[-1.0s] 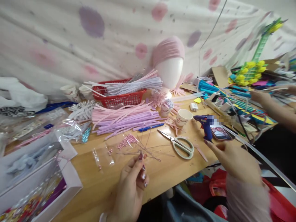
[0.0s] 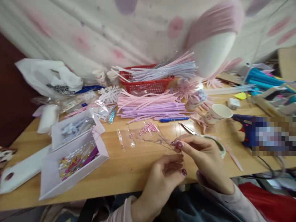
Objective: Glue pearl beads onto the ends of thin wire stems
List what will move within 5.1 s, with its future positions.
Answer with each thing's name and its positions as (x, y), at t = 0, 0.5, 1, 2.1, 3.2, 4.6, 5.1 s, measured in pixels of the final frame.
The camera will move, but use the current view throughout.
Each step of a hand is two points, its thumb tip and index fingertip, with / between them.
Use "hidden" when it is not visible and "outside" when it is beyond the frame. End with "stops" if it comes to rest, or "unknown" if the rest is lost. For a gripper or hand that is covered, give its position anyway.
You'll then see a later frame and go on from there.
bunch of thin wire stems: (178, 143) (170, 148) (175, 149) (165, 144) stops
pink pearl bead: hidden hidden hidden (138, 138) (146, 141) (149, 141) (146, 138)
left hand: (186, 170)/(184, 159) (122, 148)/(125, 147) (122, 147)/(124, 149) (141, 142)/(137, 139) (148, 141)/(144, 142) (151, 140)/(147, 141) (145, 137)/(142, 138)
right hand: (175, 142)/(175, 146) (173, 151)/(174, 153) (177, 150)/(178, 153) (175, 152)/(172, 151) (176, 151)/(169, 147) (177, 149)/(171, 147) (174, 148)/(170, 146)

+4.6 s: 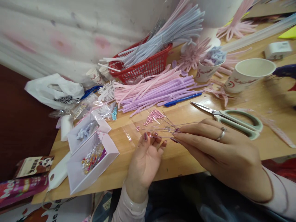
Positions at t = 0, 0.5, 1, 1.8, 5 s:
bunch of thin wire stems: (169, 133) (168, 131) (173, 131) (191, 131) hidden
left hand: (150, 133)/(147, 134) (144, 130)/(143, 131) (139, 137)/(145, 140) (152, 162)/(154, 167) (108, 100)/(109, 97)
right hand: (184, 138)/(174, 138) (180, 137)/(174, 136) (183, 131)/(180, 134) (198, 133)/(196, 135) unknown

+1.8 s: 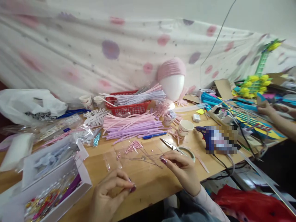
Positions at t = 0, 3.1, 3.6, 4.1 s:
wooden stick: hidden hidden outside (116, 160)
left hand: (130, 186)/(131, 190) (95, 125)/(95, 122) (4, 94)/(9, 95) (112, 163)/(118, 157)

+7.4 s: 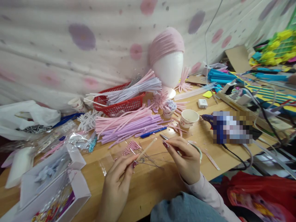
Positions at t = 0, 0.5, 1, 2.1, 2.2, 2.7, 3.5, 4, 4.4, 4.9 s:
bunch of thin wire stems: hidden hidden hidden hidden hidden hidden hidden (150, 161) (142, 170) (142, 170)
wooden stick: (138, 158) (143, 156) (137, 152) (40, 177) (49, 182) (102, 199) (102, 194) (99, 199) stops
left hand: (131, 164)/(138, 157) (137, 162)/(143, 155) (134, 156)/(138, 152) (40, 175)/(48, 167) (47, 184)/(53, 175) (101, 194)/(108, 177) (97, 192)/(105, 182) (130, 188)/(127, 179) (133, 178)/(133, 171) (135, 173)/(133, 171)
right hand: (165, 144)/(163, 144) (165, 145)/(162, 144) (165, 148)/(162, 148) (165, 147)/(165, 147) (165, 147)/(165, 147) (162, 147)/(163, 146) (161, 149)/(161, 148) (155, 159)/(150, 162) (155, 170)/(146, 169) (155, 170)/(145, 168)

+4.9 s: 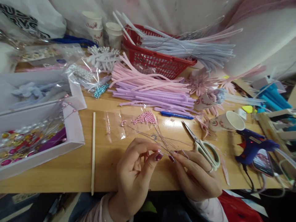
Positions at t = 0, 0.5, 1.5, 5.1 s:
blue hot glue gun: (254, 146) (254, 146) (254, 146) (266, 203)
bunch of thin wire stems: (166, 152) (166, 152) hidden (168, 174)
left hand: (158, 152)/(162, 150) (159, 149)/(160, 152) (185, 163)/(187, 160) (156, 161)/(171, 161)
right hand: (174, 157)/(175, 152) (174, 157)/(174, 152) (175, 166)/(165, 170) (270, 210)/(221, 178)

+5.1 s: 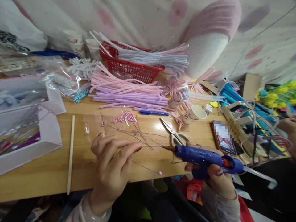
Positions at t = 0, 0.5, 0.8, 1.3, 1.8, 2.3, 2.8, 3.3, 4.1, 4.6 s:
blue hot glue gun: (203, 160) (226, 160) (240, 160) (261, 160) (219, 123) (216, 126) stops
bunch of thin wire stems: (139, 157) (138, 157) (139, 156) (137, 157) (141, 145) (142, 142) (150, 136) (149, 138) (137, 136) (137, 134)
pink pearl bead: (160, 173) (160, 173) (160, 172) (153, 175) hidden hidden hidden hidden hidden hidden
left hand: (129, 148)/(141, 146) (129, 148)/(140, 146) (131, 147)/(140, 146) (135, 146)/(141, 146) (145, 146)/(138, 145) (144, 145)/(139, 143) (155, 135)/(152, 134) (151, 132)/(154, 135) (88, 133)/(91, 132) (81, 132)/(83, 133)

